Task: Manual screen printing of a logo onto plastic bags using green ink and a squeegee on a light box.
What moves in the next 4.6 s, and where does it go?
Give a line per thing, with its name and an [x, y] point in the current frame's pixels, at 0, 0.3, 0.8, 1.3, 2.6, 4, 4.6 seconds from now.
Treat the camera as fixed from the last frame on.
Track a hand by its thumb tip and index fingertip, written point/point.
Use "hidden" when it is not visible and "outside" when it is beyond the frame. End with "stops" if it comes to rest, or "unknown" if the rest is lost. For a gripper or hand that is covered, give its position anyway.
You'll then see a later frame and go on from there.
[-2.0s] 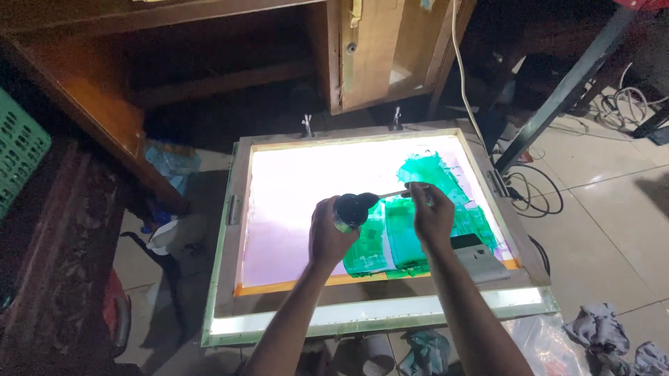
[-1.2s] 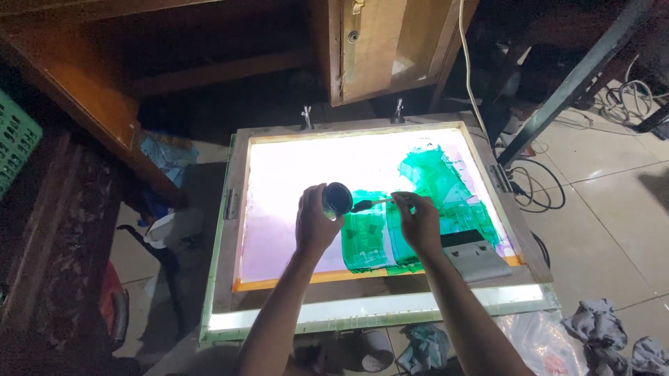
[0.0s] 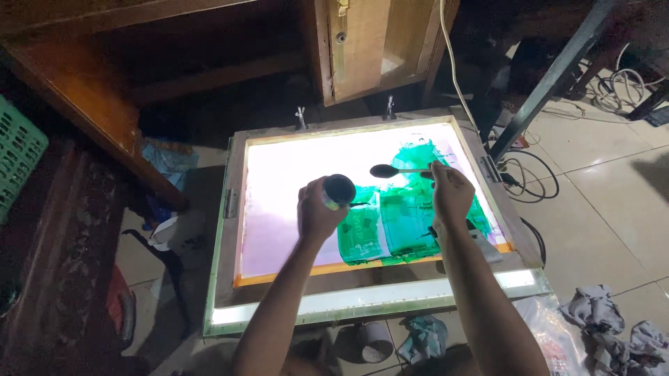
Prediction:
small jar of dark green ink: [337, 192] [353, 207] [224, 327] outside [193, 348] [184, 362] [184, 362]
ink spoon: [398, 170] [368, 200] [213, 341] outside hidden hidden hidden
metal-handled squeegee: [480, 247] [480, 247] [480, 247] [480, 247] [480, 247] [359, 192] [359, 198]
left hand: [345, 208]/[329, 180] [366, 225]/[347, 193] [262, 330]/[216, 313] [207, 375]/outside [186, 375]/outside [383, 293]/[371, 281] [383, 292]/[370, 282]
right hand: [433, 163]/[428, 170] [373, 207]/[373, 200] [402, 271]/[402, 266] [375, 327]/[379, 321] [461, 245]/[496, 245] [374, 200]/[363, 188] [378, 199]/[369, 197]

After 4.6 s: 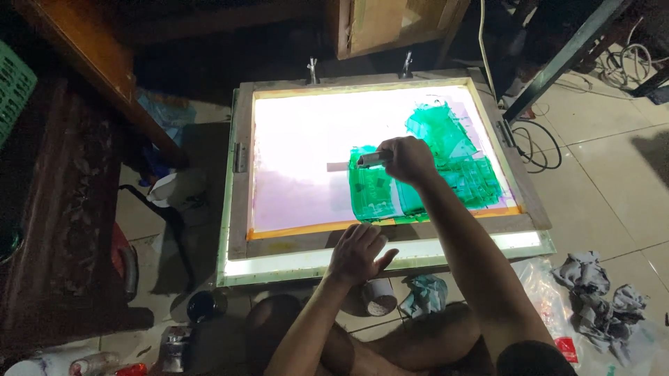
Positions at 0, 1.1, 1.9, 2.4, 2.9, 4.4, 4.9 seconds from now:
metal-handled squeegee: [375, 159] [377, 152] [381, 159] [367, 168] [381, 199] [452, 215] [452, 215]
green-stained rag: [423, 296] [423, 296] [423, 296] [423, 296] [423, 296] [423, 296] [403, 290]
left hand: [397, 249]/[384, 240] [397, 248]/[384, 240] [395, 247]/[383, 239] [395, 247]/[381, 238] [395, 250]/[379, 243] [428, 318]/[422, 313] [413, 318]/[411, 315]
right hand: [394, 161]/[385, 159] [390, 154]/[386, 154] [395, 162]/[393, 164] [383, 166]/[380, 167] [393, 203]/[390, 196] [456, 297]/[458, 273] [418, 289]/[421, 284]

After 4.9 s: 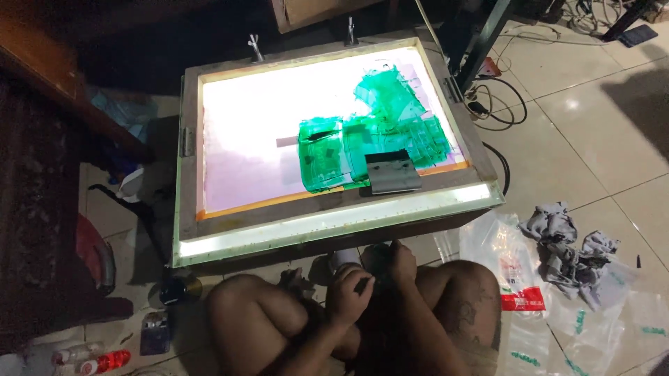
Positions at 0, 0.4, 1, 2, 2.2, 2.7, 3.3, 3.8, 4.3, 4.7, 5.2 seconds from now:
wooden screen printing frame: [321, 128] [321, 128] [321, 128] [321, 128] [321, 128] [331, 139] stops
green-stained rag: [378, 259] [392, 270] [357, 291] [364, 284] stops
small clear plastic bag: hidden hidden hidden hidden hidden hidden [352, 212] [355, 218] [363, 217] [371, 217] [353, 218]
left hand: [372, 279]/[370, 276] [381, 274]/[391, 252] [345, 277]/[352, 276] [319, 227]/[318, 209] [320, 218]/[315, 220] stops
right hand: [389, 255]/[392, 250] [406, 258]/[407, 243] [364, 305]/[374, 263] [382, 270]/[400, 237] [363, 259]/[371, 241] [357, 222]/[362, 208] [360, 213]/[367, 196] [368, 222]/[377, 218] [384, 217]/[392, 216] [395, 230]/[399, 230] [369, 207]/[374, 198]

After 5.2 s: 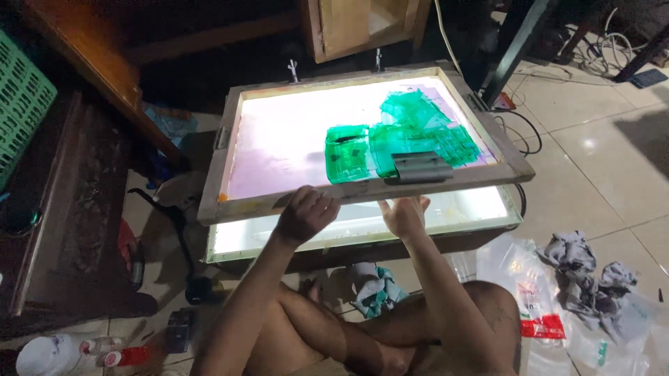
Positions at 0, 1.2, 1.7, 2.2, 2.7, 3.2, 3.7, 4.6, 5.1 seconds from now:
small clear plastic bag: [368, 213] [456, 240] [453, 250] [505, 244] [518, 228] [440, 221] [470, 241] [465, 242] [383, 287]
right hand: [384, 202]/[389, 195] [462, 261]/[462, 252] [474, 255]/[465, 238] [529, 237]/[537, 228] [552, 249]/[566, 237] [453, 236]/[459, 228] [476, 260]/[491, 252] [474, 274]/[486, 259] [406, 293]/[396, 281]

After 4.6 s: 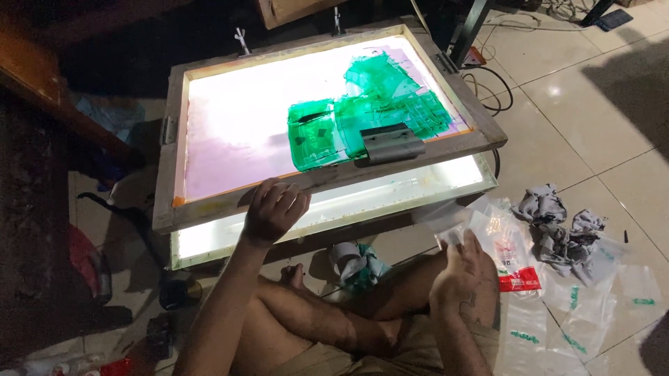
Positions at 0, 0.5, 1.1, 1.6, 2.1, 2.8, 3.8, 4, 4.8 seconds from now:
green-stained rag: [361, 267] [361, 267] [361, 267] [361, 267] [348, 269] [347, 236] outside outside outside
small clear plastic bag: [443, 218] [362, 275] [442, 194] [441, 195] [443, 189] stops
left hand: [303, 190]/[299, 192] [306, 192]/[301, 196] [312, 190]/[305, 195] [310, 192]/[303, 198] [303, 190]/[295, 196] [299, 193]/[295, 193] [347, 323]/[330, 292] [327, 310]/[326, 306] [288, 336]/[279, 312]
right hand: [454, 250]/[465, 233] [386, 278]/[375, 267] [454, 202]/[463, 195] [437, 213]/[451, 206] [358, 266]/[362, 242] [366, 252]/[362, 239] [359, 326]/[359, 314] [378, 322]/[381, 309] [322, 329]/[330, 316]

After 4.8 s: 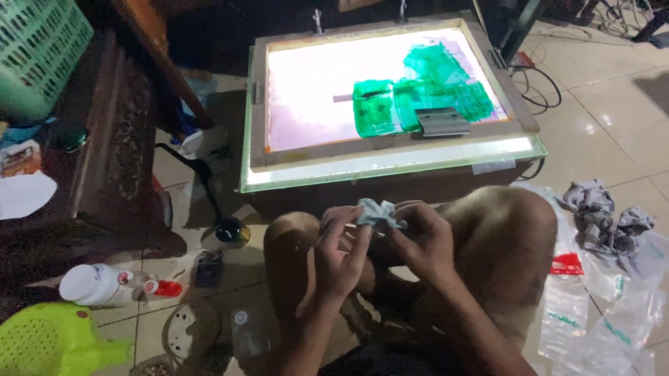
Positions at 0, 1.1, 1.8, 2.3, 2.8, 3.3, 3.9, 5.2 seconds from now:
green-stained rag: [378, 215] [395, 171] [389, 177] [397, 159] [392, 165] [389, 168] [380, 199] [399, 197]
left hand: [362, 226]/[356, 207] [386, 199]/[374, 187] [360, 188]/[358, 192] [398, 184]/[394, 166] [385, 190]/[386, 171] [381, 191]/[378, 171] [378, 208]/[378, 202] [395, 223]/[396, 208]
right hand: [383, 230]/[391, 220] [398, 206]/[396, 192] [406, 186]/[404, 185] [403, 184]/[397, 183] [398, 188]/[395, 177] [401, 193]/[399, 190] [396, 212]/[389, 201] [400, 220]/[396, 217]

